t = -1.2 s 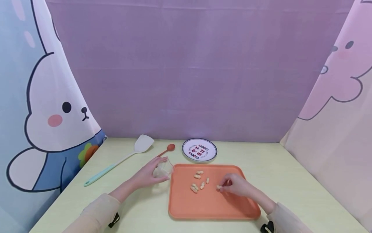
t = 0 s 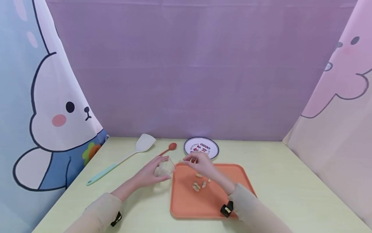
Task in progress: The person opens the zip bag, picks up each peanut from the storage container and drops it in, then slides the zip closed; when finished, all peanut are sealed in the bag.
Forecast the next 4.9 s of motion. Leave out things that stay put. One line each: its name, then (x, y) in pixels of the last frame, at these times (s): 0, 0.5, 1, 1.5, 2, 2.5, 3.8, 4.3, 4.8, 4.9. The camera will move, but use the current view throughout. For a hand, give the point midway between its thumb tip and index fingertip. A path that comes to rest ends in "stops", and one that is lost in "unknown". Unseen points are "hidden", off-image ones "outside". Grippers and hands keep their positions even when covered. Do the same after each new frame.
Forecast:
peanut in shell: (181, 161) (170, 163) hidden hidden hidden hidden hidden hidden hidden hidden
peanut in shell: (204, 184) (204, 184) (204, 184) (204, 184) (204, 184) (204, 184) (203, 189) (205, 186) (199, 174) (196, 172)
right hand: (182, 163) (170, 164) (168, 165) (176, 164) (194, 169) (202, 182) (203, 191) (204, 189) (199, 177) (196, 175)

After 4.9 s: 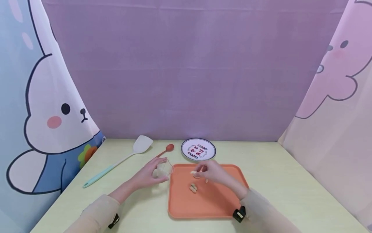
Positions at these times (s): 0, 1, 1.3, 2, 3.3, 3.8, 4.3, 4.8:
peanut in shell: (194, 173) (167, 168) hidden hidden hidden hidden hidden hidden
right hand: (193, 175) (165, 167) (167, 167) (190, 170) (208, 184) (206, 187) stops

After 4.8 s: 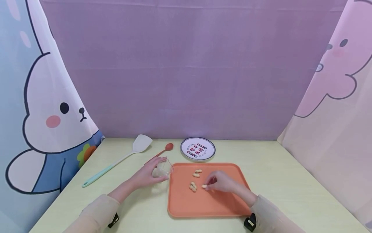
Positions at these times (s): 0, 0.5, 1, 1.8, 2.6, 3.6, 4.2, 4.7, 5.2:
peanut in shell: (205, 186) (207, 179) (196, 168) (169, 164) hidden hidden hidden hidden hidden
right hand: (204, 188) (206, 181) (194, 169) (168, 165) (171, 164) (196, 165) (198, 170) stops

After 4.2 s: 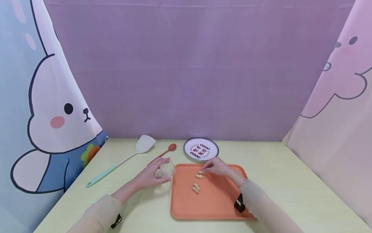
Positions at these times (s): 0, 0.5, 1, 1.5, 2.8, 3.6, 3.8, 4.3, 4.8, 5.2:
peanut in shell: (201, 172) (201, 173) (203, 173) (201, 168) (169, 166) hidden hidden hidden hidden hidden
right hand: (201, 171) (202, 173) (203, 173) (200, 169) (169, 168) (176, 167) (181, 167) (195, 168) (199, 175) (199, 177)

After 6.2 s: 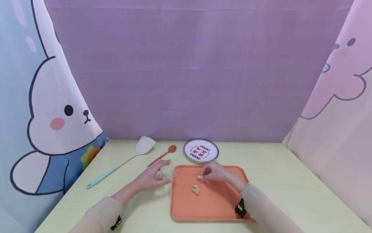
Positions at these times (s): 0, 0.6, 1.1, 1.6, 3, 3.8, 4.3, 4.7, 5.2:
peanut in shell: (200, 177) (197, 169) (184, 164) (169, 167) hidden hidden hidden hidden hidden
right hand: (200, 179) (195, 170) (181, 165) (169, 169) (189, 178) (193, 192) (195, 194) stops

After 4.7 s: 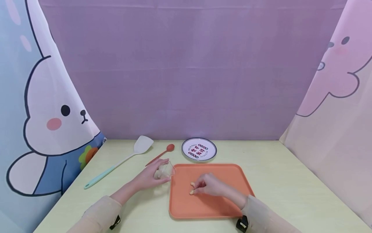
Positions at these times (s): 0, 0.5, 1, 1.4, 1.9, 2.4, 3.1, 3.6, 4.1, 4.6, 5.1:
peanut in shell: (192, 192) (193, 194) (194, 181) (186, 171) (169, 170) hidden hidden hidden hidden hidden hidden
right hand: (192, 193) (195, 194) (196, 183) (184, 172) (169, 169) (171, 169) (186, 172) (191, 180) (191, 190) (193, 191) (196, 189)

